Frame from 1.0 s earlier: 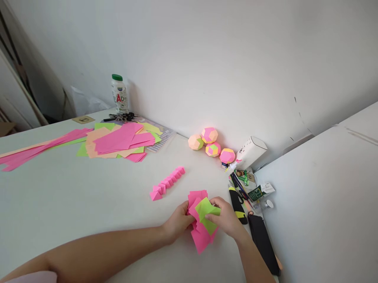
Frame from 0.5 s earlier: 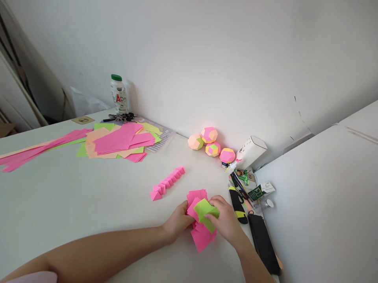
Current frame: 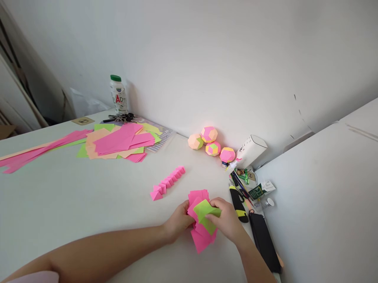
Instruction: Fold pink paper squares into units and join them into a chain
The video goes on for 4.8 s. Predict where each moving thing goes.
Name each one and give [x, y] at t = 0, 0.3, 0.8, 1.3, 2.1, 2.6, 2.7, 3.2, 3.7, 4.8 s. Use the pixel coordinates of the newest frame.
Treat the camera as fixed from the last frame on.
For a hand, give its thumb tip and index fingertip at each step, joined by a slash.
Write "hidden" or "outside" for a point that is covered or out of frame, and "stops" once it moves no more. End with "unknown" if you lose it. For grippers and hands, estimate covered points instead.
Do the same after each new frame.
stack of pink and green paper squares: [201, 222] [203, 222] [205, 222] [205, 223] [218, 200] stops
green paper square: [204, 211] [211, 208] [210, 194] [209, 212] [222, 198] [223, 193] [215, 195] [205, 218] [205, 225] [205, 224]
left hand: [199, 222]/[202, 208] [204, 218]/[203, 208] [205, 218]/[208, 209] [205, 216]/[209, 208] [202, 214]/[202, 206] [203, 209]/[204, 213] [202, 203]/[206, 212] [206, 215]/[206, 227] [204, 218]/[203, 233] [206, 223]/[202, 226]
right hand: [210, 215]/[210, 213] [212, 212]/[211, 209] [215, 203]/[212, 199] [218, 206]/[217, 206] [225, 196]/[223, 188] [226, 192]/[223, 193] [219, 200]/[214, 202] [207, 227]/[205, 229] [206, 227]/[204, 230] [209, 224]/[207, 231]

